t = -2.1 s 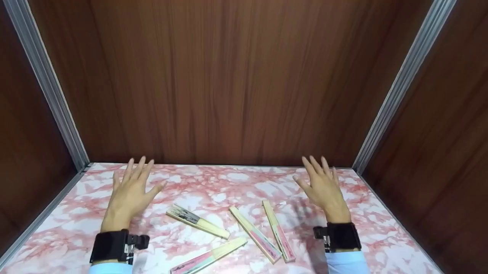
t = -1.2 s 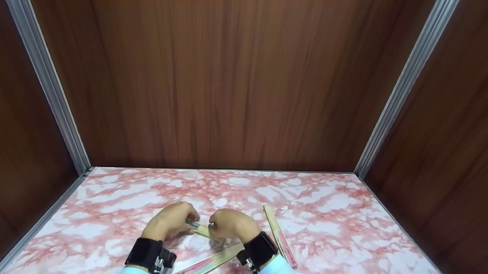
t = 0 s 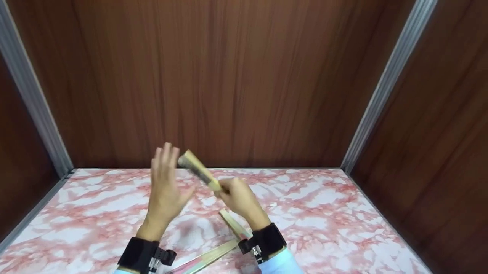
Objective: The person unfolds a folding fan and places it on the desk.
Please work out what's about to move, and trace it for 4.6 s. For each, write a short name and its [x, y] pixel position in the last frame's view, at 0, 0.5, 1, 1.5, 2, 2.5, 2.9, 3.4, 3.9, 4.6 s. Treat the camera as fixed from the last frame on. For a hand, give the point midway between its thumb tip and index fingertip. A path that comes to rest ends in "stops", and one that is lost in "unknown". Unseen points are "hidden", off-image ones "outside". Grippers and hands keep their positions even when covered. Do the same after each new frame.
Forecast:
white folding fan with birds and blossoms: [206, 176] [216, 163] [213, 173] [215, 171] [215, 165] [215, 160] [215, 157] [215, 151] [215, 146] [217, 146]
left hand: [196, 165] [220, 164] [217, 174] [218, 174] [209, 171] [205, 170] [203, 170] [197, 165] stops
right hand: [219, 190] [217, 177] [220, 184] [223, 180] [229, 178] [233, 175] [238, 174] [242, 170] [243, 168] [249, 165]

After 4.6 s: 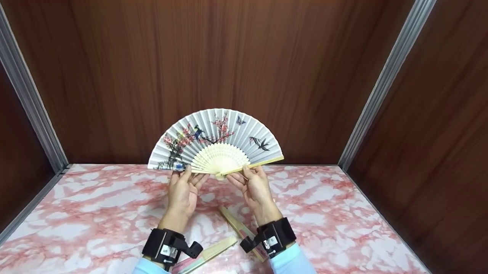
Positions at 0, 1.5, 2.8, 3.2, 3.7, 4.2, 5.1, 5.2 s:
white folding fan with birds and blossoms: [217, 142] [208, 143] [181, 143] [155, 157] [138, 191] [134, 197] stops
left hand: [194, 161] [209, 164] [178, 155] [142, 161] [125, 186] unknown
right hand: [248, 162] [249, 162] [227, 172] [184, 199] [152, 223] [143, 237] [147, 236] [153, 228]

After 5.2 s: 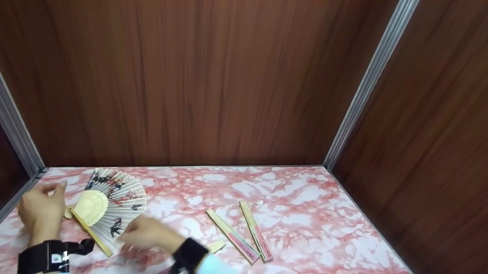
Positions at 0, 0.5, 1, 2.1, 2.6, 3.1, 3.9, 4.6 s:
pink and pale blue folding fan: [210, 249] [210, 249] [210, 249] [202, 252] [201, 245] [204, 238] [210, 176] [213, 176]
left hand: [63, 180] [119, 145] [200, 204] unknown
right hand: [125, 241] [198, 183] [214, 199] [206, 248] [208, 243] [216, 237] [207, 190] [212, 182]

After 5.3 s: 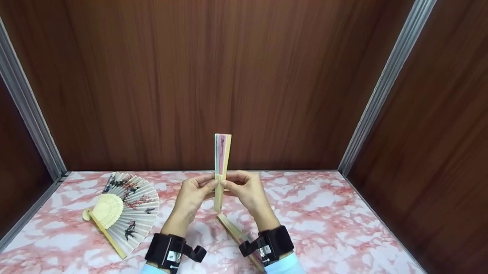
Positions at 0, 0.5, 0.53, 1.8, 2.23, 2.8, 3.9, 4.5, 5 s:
pink and pale blue folding fan: [221, 170] [219, 173] [219, 174] [215, 160] [214, 155] [214, 148] [210, 148] [187, 145] [176, 156]
left hand: [223, 176] [221, 180] [220, 179] [204, 173] [200, 171] [196, 169] [210, 173] [173, 160] [151, 156]
right hand: [225, 177] [226, 181] [226, 181] [238, 175] [242, 170] [247, 168] [242, 173] [237, 176] [205, 203]

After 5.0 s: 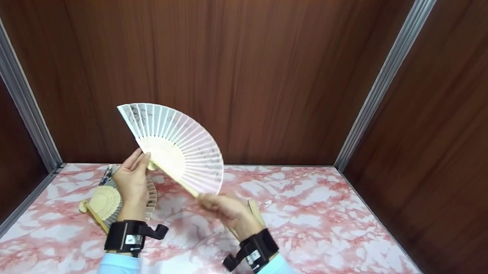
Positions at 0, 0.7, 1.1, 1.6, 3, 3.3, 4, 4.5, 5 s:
pink and pale blue folding fan: [175, 148] [171, 182] [184, 186] [197, 189] [192, 199] [197, 195] stops
pink and pale blue folding fan: [234, 232] [234, 232] [234, 232] [234, 232] [234, 232] [234, 232] [234, 232] [253, 237] [255, 243]
closed pink bamboo folding fan: [258, 218] [258, 218] [258, 218] [258, 218] [258, 218] [258, 218] [258, 218] [258, 218] [270, 239]
left hand: [149, 148] [151, 165] [165, 171] [178, 175] [178, 185] [175, 165] [234, 190] [246, 227] [247, 235]
right hand: [204, 195] [176, 227] [189, 229] [201, 223] [206, 228] [228, 184] [252, 195] [255, 216] [267, 224]

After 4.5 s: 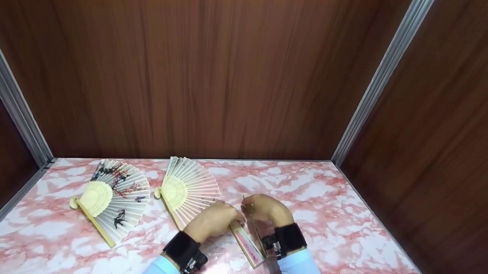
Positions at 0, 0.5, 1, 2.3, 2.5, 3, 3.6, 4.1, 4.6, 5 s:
pink and pale blue folding fan: [243, 238] [246, 246] [245, 217] [221, 176] [215, 173] [215, 162] [208, 154] [212, 157] [211, 145] [215, 148]
closed pink bamboo folding fan: [257, 231] [261, 238] [255, 250] [251, 245] stops
left hand: [241, 223] [241, 232] [242, 208] [228, 164] [226, 163] [219, 161] [208, 160] [198, 155] [191, 155] [201, 157]
right hand: [250, 212] [262, 220] [253, 231] [230, 168] [229, 167] [235, 165] [244, 164] [246, 161] stops

